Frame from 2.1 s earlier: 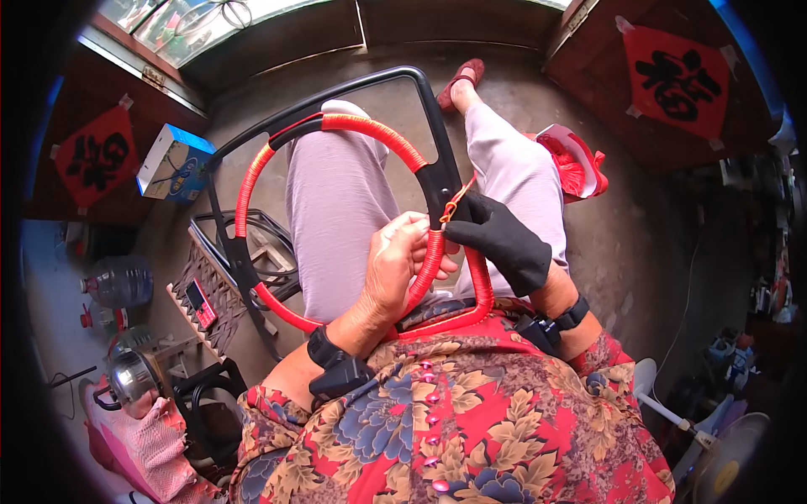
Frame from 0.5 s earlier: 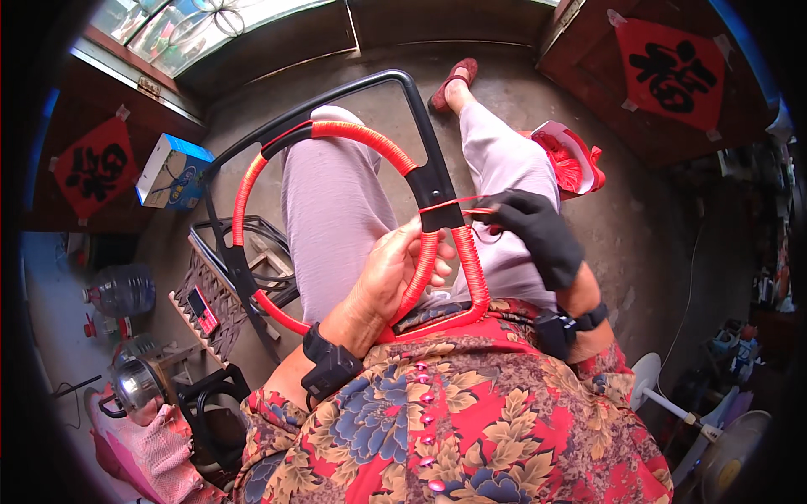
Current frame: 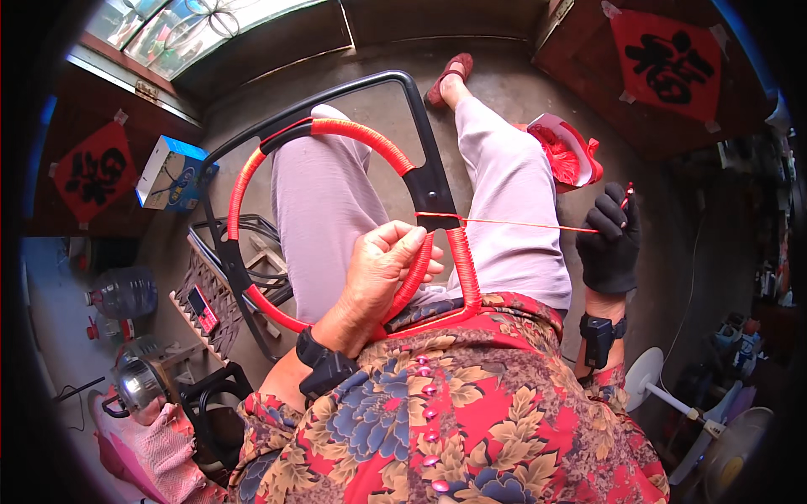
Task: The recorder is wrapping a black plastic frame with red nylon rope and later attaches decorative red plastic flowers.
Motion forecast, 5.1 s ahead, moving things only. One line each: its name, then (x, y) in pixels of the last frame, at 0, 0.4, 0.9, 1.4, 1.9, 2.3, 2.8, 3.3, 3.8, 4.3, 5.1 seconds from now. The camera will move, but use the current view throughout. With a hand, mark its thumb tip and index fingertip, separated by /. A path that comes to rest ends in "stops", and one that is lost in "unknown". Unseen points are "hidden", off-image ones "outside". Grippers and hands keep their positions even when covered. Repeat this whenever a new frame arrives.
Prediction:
red nylon rope: (517, 223) (510, 229) (480, 226) (475, 217) (464, 222) (449, 232) (479, 227) (507, 236) (479, 238) (447, 233) (433, 208)
small yellow rubber band: hidden hidden hidden (483, 200) (471, 201) (503, 201) (538, 201) (567, 202) hidden hidden hidden
left hand: (414, 225)/(423, 234) (420, 228)/(423, 222) (420, 232)/(418, 228) (423, 229)/(421, 226) (431, 234)/(421, 226) (430, 241)/(416, 231) (421, 227)/(422, 237) (415, 218)/(425, 217) (428, 229)/(433, 222) (426, 225)/(426, 222) (411, 216)/(408, 201)
right hand: (633, 195)/(627, 208) (584, 213)/(576, 219) (500, 189)/(496, 196) (494, 205)/(488, 216) (499, 185)/(488, 203) (459, 222)/(464, 233) (504, 201)/(491, 198) (568, 205)/(562, 190) (447, 225)/(437, 191) (473, 193)/(472, 169) (433, 228)/(436, 216)

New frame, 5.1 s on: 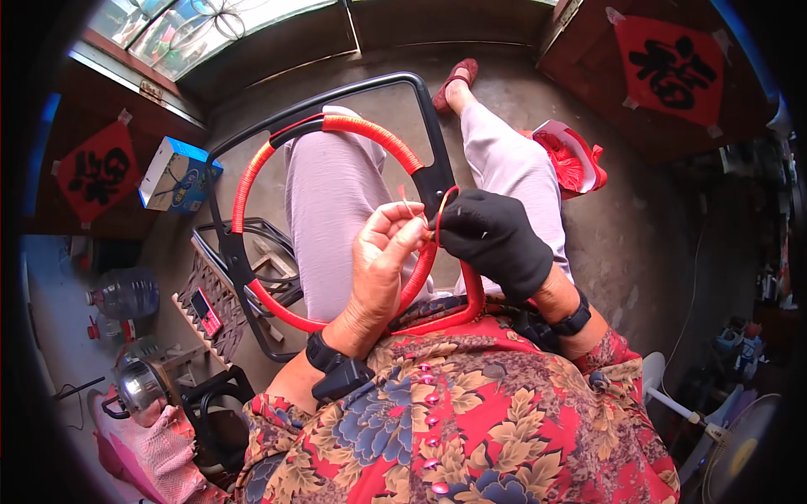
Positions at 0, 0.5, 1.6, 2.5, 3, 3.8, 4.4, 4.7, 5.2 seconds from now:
black plastic frame with red-wrapped ring: (338, 218) (335, 218) (355, 215) (351, 220) (333, 216) (339, 209) (335, 209) stops
red nylon rope: (440, 214) (499, 207) (517, 228) (527, 220) (493, 220) (451, 207) (504, 203) (510, 166) (511, 168)
small yellow rubber band: hidden (560, 198) hidden hidden hidden (461, 224) (448, 213) (451, 214) (446, 218)
left hand: (419, 222)/(415, 207) (419, 217)/(423, 216) (437, 234)/(434, 235) (453, 228)/(453, 233) (439, 224)/(439, 218) (451, 224)/(454, 223) (438, 211)/(442, 212) (440, 220)/(443, 222) (441, 226)/(442, 228)
right hand: (441, 234)/(444, 223) (559, 207)/(546, 197) (591, 208)/(589, 207) (586, 215)/(588, 203) (537, 201)/(527, 190) (465, 231)/(462, 199) (530, 192)/(535, 168) (462, 220)/(457, 208) (455, 224)/(451, 213)

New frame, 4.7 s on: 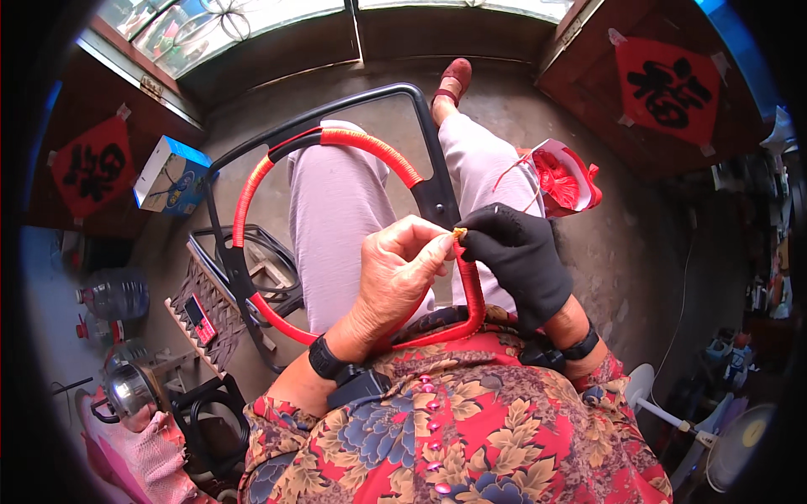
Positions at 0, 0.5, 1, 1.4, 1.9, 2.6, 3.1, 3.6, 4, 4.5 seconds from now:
red nylon rope: (517, 189) (518, 191) (519, 196) (479, 231) (518, 197) (518, 195) (518, 196) (485, 225) (468, 226) (448, 226)
small yellow rubber band: (459, 233) (454, 237) (458, 242) (447, 242) (457, 238) (462, 236) (458, 240) (520, 217) (496, 228) hidden
left hand: (449, 239)/(451, 241) (450, 245)/(450, 247) (449, 249)/(448, 242) (436, 241)/(438, 241) (439, 243)/(439, 243) (449, 238)/(446, 221) (451, 248)/(450, 241) (428, 232)/(425, 221) (477, 240)/(477, 233) (280, 253)/(273, 241)
right hand: (469, 240)/(464, 227) (463, 244)/(458, 233) (471, 246)/(468, 241) (498, 229)/(494, 225) (473, 240)/(470, 236) (471, 239)/(468, 239) (472, 247)/(468, 243) (529, 211)/(524, 212) (499, 224)/(500, 234) (451, 230)/(444, 218)

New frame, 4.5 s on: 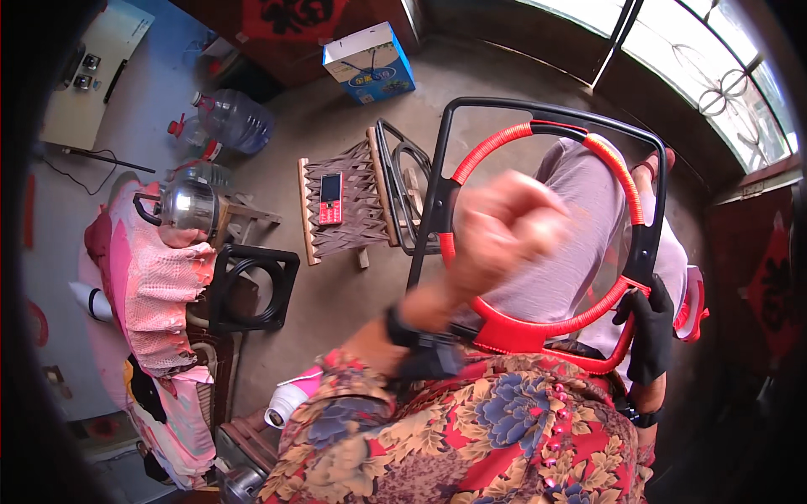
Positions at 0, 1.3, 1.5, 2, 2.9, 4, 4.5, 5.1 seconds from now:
black plastic frame with red-wrapped ring: (545, 227) (570, 234) (568, 244) (571, 240) (569, 238) (565, 238) (565, 243) (557, 237)
red nylon rope: (630, 286) (632, 289) (626, 296) (637, 319) (648, 285) (661, 323) (672, 333) (624, 305)
left hand: (554, 222)/(557, 209) (615, 268)/(616, 281) (613, 278)/(612, 287) (614, 297)/(610, 301) (624, 317)/(623, 265) (615, 298)/(616, 276) (614, 293)/(609, 293) (605, 291)/(610, 300)
right hand: (632, 291)/(630, 278) (646, 295)/(631, 297) (644, 288)/(632, 292) (676, 324)/(670, 309) (643, 313)/(632, 313) (691, 359)/(677, 364) (707, 340)/(694, 348) (628, 289)/(622, 284)

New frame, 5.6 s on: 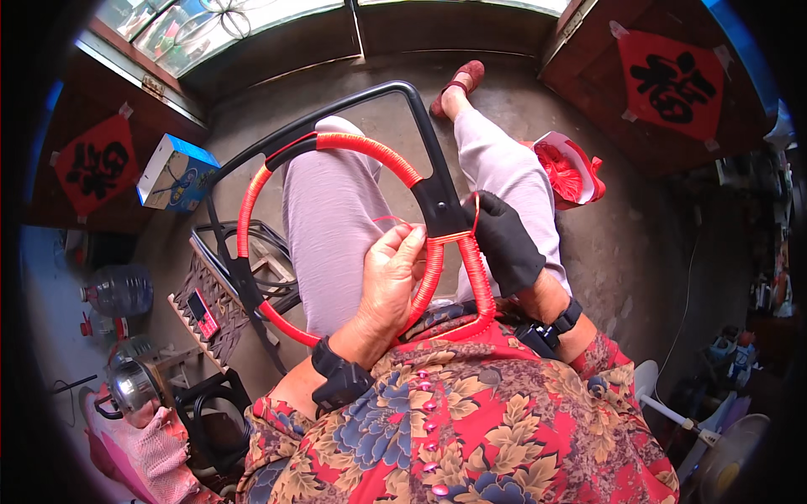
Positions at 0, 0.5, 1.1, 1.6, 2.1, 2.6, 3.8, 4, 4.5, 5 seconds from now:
red nylon rope: (454, 232) (458, 223) (473, 223) (477, 228) (482, 241) (492, 239) (454, 221) stops
left hand: (419, 229)/(427, 230) (441, 237)/(435, 230) (429, 232)/(431, 226) (468, 227)/(458, 227) (430, 240)/(432, 247) (436, 243)/(437, 246) (433, 233)/(449, 229) (432, 234)/(447, 232) (433, 236)/(456, 232) (436, 231)/(456, 235)
right hand: (461, 209)/(454, 210) (443, 234)/(435, 216) (519, 181)/(508, 183) (515, 186)/(510, 192) (528, 189)/(524, 194) (496, 216)/(494, 205) (471, 245)/(456, 234) (471, 243)/(457, 228) (493, 216)/(468, 213) (467, 236)/(460, 224)

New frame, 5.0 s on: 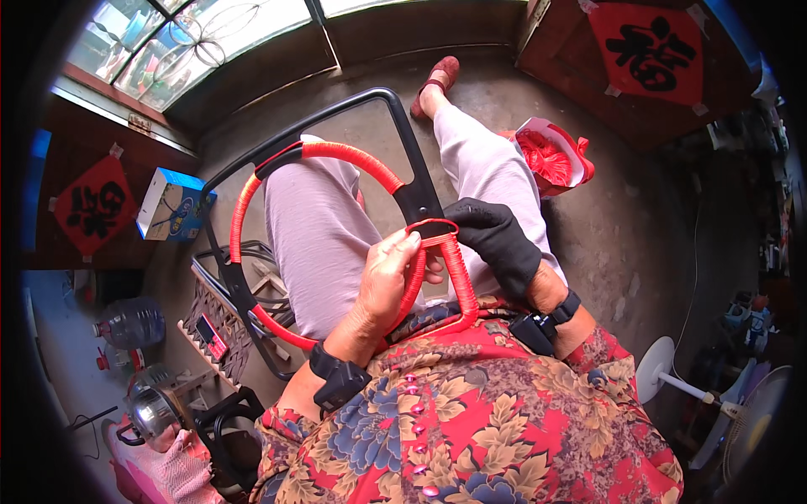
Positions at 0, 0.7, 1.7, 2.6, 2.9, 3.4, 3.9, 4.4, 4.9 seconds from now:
red nylon rope: (435, 222) (433, 218) (432, 226) (425, 222) (430, 224) (433, 226) (452, 228) (435, 232) (456, 234)
left hand: (414, 234)/(437, 235) (412, 231)/(438, 240) (409, 231)/(432, 234) (424, 234)/(437, 224) (423, 236)/(440, 228) (427, 235)/(444, 230) (410, 228)/(417, 231) (424, 239)/(421, 232) (413, 237)/(415, 244)
right hand: (448, 235)/(440, 224) (446, 242)/(433, 225) (458, 231)/(442, 231) (450, 223)/(454, 207) (452, 220)/(447, 218) (460, 231)/(461, 218) (475, 223)/(473, 221) (459, 229)/(469, 232) (465, 224)/(459, 229)

